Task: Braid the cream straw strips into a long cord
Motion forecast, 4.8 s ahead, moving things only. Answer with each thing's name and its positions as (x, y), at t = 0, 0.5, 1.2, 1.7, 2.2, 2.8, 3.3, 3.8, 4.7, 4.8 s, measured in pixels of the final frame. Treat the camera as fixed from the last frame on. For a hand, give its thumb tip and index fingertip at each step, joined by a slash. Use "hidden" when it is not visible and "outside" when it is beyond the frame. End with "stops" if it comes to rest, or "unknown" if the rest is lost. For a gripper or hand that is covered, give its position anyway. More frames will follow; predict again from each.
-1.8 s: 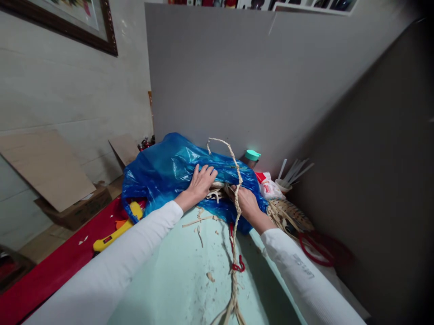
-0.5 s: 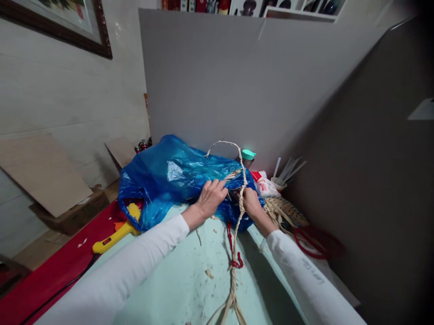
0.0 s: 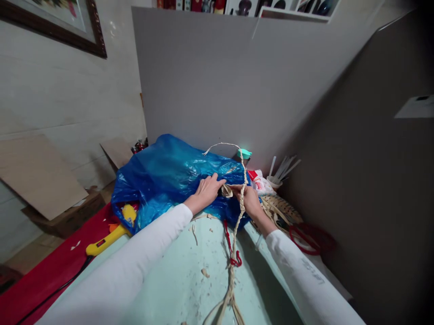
blue plastic bag: (175, 177) (173, 177) (176, 179) (183, 180) stops
wide cream straw strip: (234, 188) (233, 191) (266, 208) (266, 281) (233, 295) (231, 302) (233, 308) (234, 311) (229, 306) (229, 308)
left hand: (215, 186)/(224, 183) (215, 186)/(222, 183) (217, 204)/(227, 199) (290, 276)/(287, 273) (250, 296)/(240, 291) (233, 266)/(229, 268) (236, 271)/(231, 266) (237, 276)/(232, 267) (236, 274)/(231, 265) (233, 273)/(230, 264)
right hand: (234, 192)/(227, 191) (239, 194)/(231, 189) (291, 202)/(287, 201) (309, 256)/(290, 241) (251, 247)/(250, 242) (228, 275)/(233, 273) (229, 273)/(229, 275) (228, 274)/(231, 278) (226, 271)/(229, 277) (226, 274)/(230, 281)

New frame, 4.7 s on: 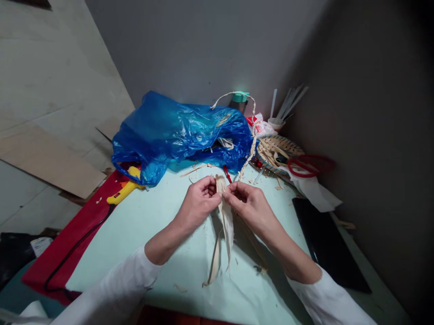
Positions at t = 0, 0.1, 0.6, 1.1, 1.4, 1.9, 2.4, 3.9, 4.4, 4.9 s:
wide cream straw strip: (226, 215) (226, 216) (208, 187) (207, 196) (233, 199) (258, 201) (264, 190) (251, 213) (250, 212) (245, 205)
thin cream straw strip: hidden hidden (255, 171) (309, 172) (293, 196) stops
left hand: (229, 193)/(225, 189) (228, 193)/(225, 189) (212, 181)/(212, 181) (220, 181)/(221, 186) (240, 197)/(235, 209) (232, 199)/(229, 211) (235, 205)/(231, 209) unknown
right hand: (222, 194)/(226, 199) (221, 194)/(226, 201) (263, 177)/(269, 186) (306, 175)/(309, 161) (244, 201)/(236, 203) (290, 199)/(283, 198) (266, 196)/(262, 208) (244, 215)/(250, 240) (243, 215)/(249, 236) (254, 203)/(256, 222)

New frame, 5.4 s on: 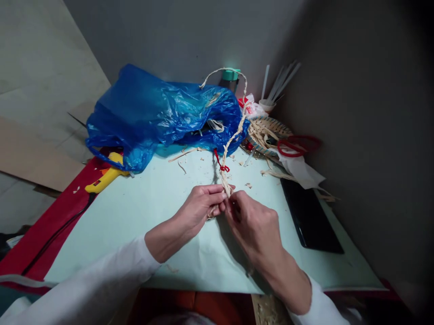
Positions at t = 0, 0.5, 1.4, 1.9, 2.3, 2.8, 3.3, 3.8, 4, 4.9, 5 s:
left hand: (232, 196)/(233, 198) (227, 187)/(230, 197) (227, 191)/(224, 192) (228, 190)/(222, 194) (224, 192)/(220, 196) (217, 191)/(220, 190) (220, 194)/(222, 196) (217, 206)/(223, 210) (224, 211)/(228, 213) (223, 199)/(219, 204) (221, 200)/(217, 204)
right hand: (230, 204)/(231, 210) (224, 208)/(227, 214) (226, 196)/(224, 205) (231, 190)/(235, 210) (222, 195)/(229, 210) (218, 191)/(224, 202) (220, 192)/(222, 206) (221, 192)/(222, 208) (219, 193)/(217, 201) (223, 200)/(221, 198) (226, 202)/(226, 205)

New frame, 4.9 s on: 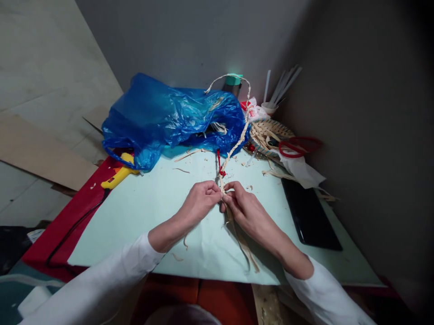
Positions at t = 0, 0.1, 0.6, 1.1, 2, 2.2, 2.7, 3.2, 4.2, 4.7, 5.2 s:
left hand: (225, 195)/(221, 200) (223, 197)/(219, 200) (221, 193)/(218, 198) (222, 192)/(219, 191) (225, 212)/(228, 223) (231, 221)/(227, 232) (229, 194)/(224, 197) (225, 198)/(223, 207) (228, 201)/(227, 199) (224, 208)/(227, 219) (212, 202)/(213, 212)
right hand: (225, 197)/(224, 195) (228, 198)/(228, 202) (222, 209)/(219, 215) (229, 189)/(223, 188) (223, 194)/(222, 210) (224, 191)/(218, 200) (226, 195)/(230, 214) (225, 206)/(228, 212) (222, 194)/(216, 201) (221, 197)/(227, 211) (220, 199)/(222, 214)

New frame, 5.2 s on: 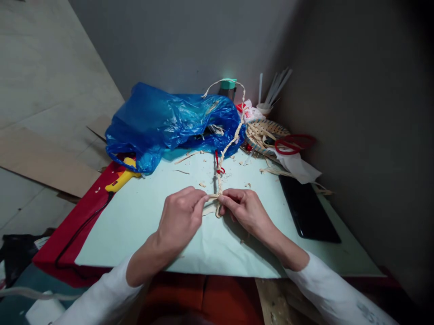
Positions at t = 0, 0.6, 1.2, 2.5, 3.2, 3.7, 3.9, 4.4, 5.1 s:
thin cream straw strip: (277, 172) (277, 172) (277, 172) (269, 174) (251, 181) (227, 205) (227, 209) (231, 207) (232, 222)
left hand: (210, 199)/(211, 209) (226, 193)/(223, 197) (226, 196)/(220, 201) (224, 194)/(222, 199) (224, 194)/(226, 198) (224, 194)/(227, 195) (224, 194)/(229, 194) (225, 194)/(230, 194) (224, 197)/(226, 196)
right hand: (218, 197)/(220, 212) (221, 195)/(223, 209) (223, 200)/(220, 197) (270, 161)/(267, 161) (282, 177)/(266, 181) (244, 213)/(244, 211) (242, 215)/(240, 219) (244, 223)/(246, 231) (239, 219)/(242, 216)

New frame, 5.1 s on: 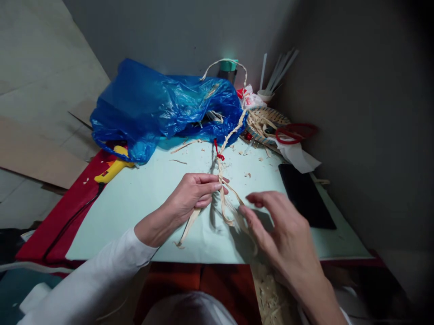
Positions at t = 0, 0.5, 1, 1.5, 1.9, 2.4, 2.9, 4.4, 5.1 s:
braided cream straw cord: (237, 127) (235, 128) (232, 130) (225, 131) (229, 133) (229, 128) (230, 128) (228, 134) (225, 135)
left hand: (227, 186)/(227, 185) (224, 189)/(228, 191) (219, 194)/(223, 191) (213, 193)/(221, 187) (209, 191)/(214, 196) (205, 192)/(205, 203) (210, 212)/(217, 204) unknown
right hand: (243, 208)/(244, 205) (228, 198)/(227, 206) (214, 213)/(206, 213) (203, 192)/(198, 186) (207, 190)/(198, 180) (210, 187)/(211, 203) (209, 191)/(202, 197) (221, 210)/(211, 206) (200, 192)/(204, 200)

